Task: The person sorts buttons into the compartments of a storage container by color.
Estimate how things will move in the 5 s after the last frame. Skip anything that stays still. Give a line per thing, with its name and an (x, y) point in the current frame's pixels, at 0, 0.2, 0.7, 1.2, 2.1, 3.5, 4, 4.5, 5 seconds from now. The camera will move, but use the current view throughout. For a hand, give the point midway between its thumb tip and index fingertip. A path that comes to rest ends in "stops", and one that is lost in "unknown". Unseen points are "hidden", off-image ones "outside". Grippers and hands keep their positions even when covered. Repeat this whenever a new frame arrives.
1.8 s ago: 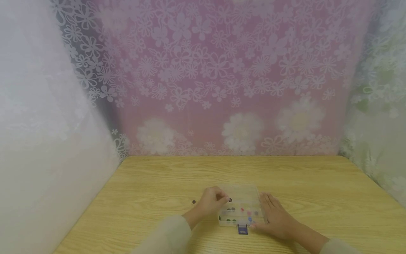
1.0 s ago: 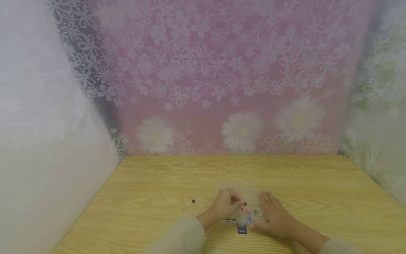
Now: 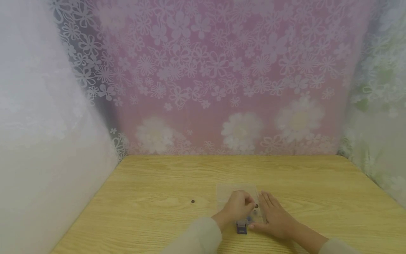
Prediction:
left hand: (259, 206) (259, 207) (259, 208) (258, 206) (241, 197) (221, 198) (213, 198) (205, 198) (198, 198)

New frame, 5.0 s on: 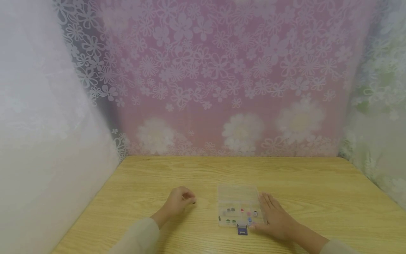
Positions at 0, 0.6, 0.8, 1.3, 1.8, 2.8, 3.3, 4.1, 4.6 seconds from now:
small dark button: (194, 202) (194, 202) (194, 201) (194, 202) (193, 202) (193, 201) (198, 200) (208, 198) (215, 197)
left hand: (199, 198) (198, 202) (198, 202) (198, 202) (198, 203) (197, 202) (201, 200) (211, 199) (217, 197)

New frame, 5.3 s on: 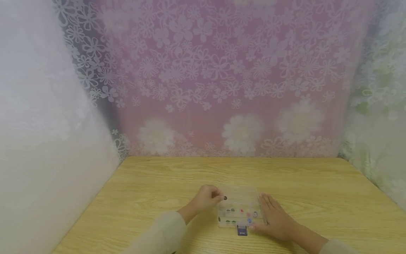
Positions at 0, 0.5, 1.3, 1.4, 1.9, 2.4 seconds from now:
small dark button: (225, 198) (236, 201) (252, 203) (254, 203) (256, 206) hidden
left hand: (228, 198) (238, 201) (255, 203) (256, 204) (258, 207) unknown

